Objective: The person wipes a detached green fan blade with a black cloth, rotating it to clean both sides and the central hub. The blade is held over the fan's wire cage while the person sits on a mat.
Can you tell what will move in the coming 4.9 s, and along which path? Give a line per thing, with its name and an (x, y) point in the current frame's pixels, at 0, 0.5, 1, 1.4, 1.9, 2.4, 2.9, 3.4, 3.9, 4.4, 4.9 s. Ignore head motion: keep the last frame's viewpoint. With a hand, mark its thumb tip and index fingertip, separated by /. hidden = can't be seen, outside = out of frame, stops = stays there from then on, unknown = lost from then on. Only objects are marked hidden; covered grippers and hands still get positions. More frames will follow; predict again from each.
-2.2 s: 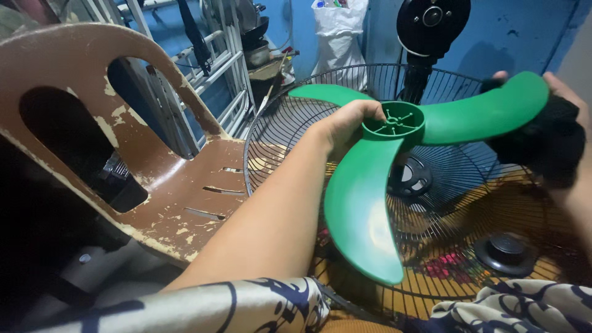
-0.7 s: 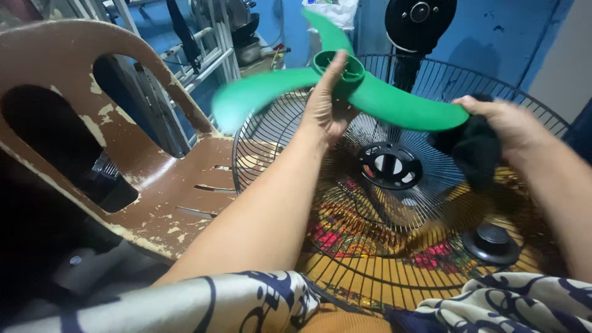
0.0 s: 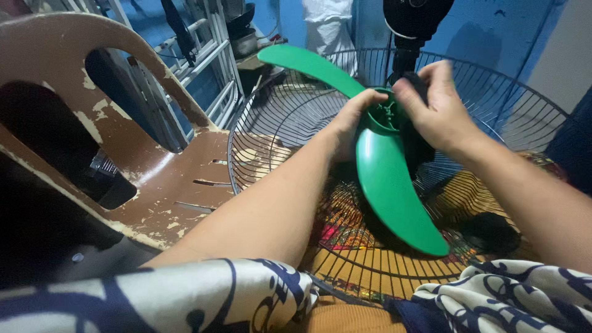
green three-bladed fan propeller: (385, 115) (378, 116) (379, 110) (374, 129) stops
black cloth: (416, 130) (407, 121) (448, 132) (434, 162) (437, 165) (443, 151) (447, 136) (435, 144) (411, 142) (425, 136) (424, 143)
left hand: (382, 95)/(392, 112) (372, 114)/(386, 117) (372, 101)/(388, 109) (375, 104)/(387, 115) (370, 111)/(380, 116) (366, 114)/(375, 122) (365, 115)/(375, 122) (366, 116)/(380, 126) (368, 114)/(379, 121) (369, 116)/(378, 122) (369, 116)/(386, 124)
right hand: (397, 90)/(415, 82) (410, 115)/(398, 97) (470, 104)/(471, 95) (391, 121)/(386, 113) (396, 113)/(402, 80) (423, 108)/(426, 113) (445, 97)/(441, 91) (425, 103)/(426, 106) (402, 114)/(399, 105) (421, 111)/(431, 108) (413, 111)/(424, 97)

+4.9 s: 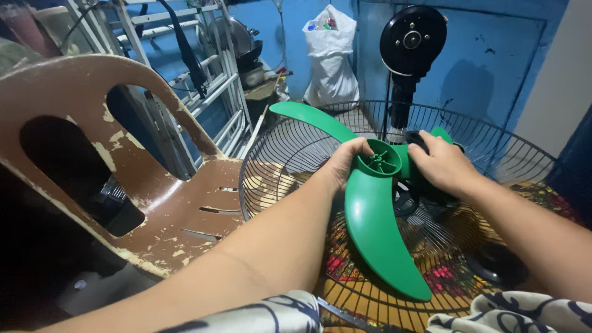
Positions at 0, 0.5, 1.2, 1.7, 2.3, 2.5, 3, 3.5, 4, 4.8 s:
right hand: (412, 146)/(422, 132) (413, 145)/(423, 132) (415, 146)/(427, 130) (417, 145)/(429, 131) (411, 146)/(416, 143) stops

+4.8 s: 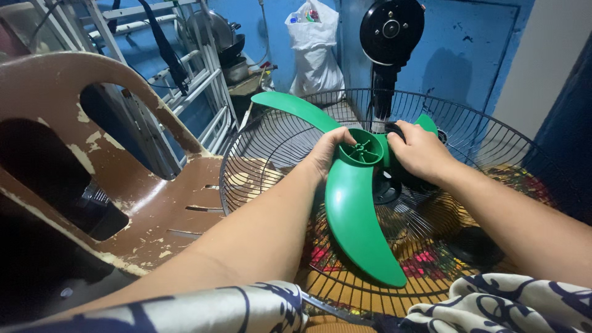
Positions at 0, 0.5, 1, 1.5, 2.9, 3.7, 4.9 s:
black cloth: (403, 170) (403, 170) (404, 170) (404, 170) (443, 164) (406, 175) (437, 164)
right hand: (391, 133)/(393, 133) (391, 133)/(392, 133) (390, 133)/(393, 132) (391, 133)/(394, 131) (434, 122)/(437, 131) (400, 133)/(398, 133) (431, 120)/(432, 124)

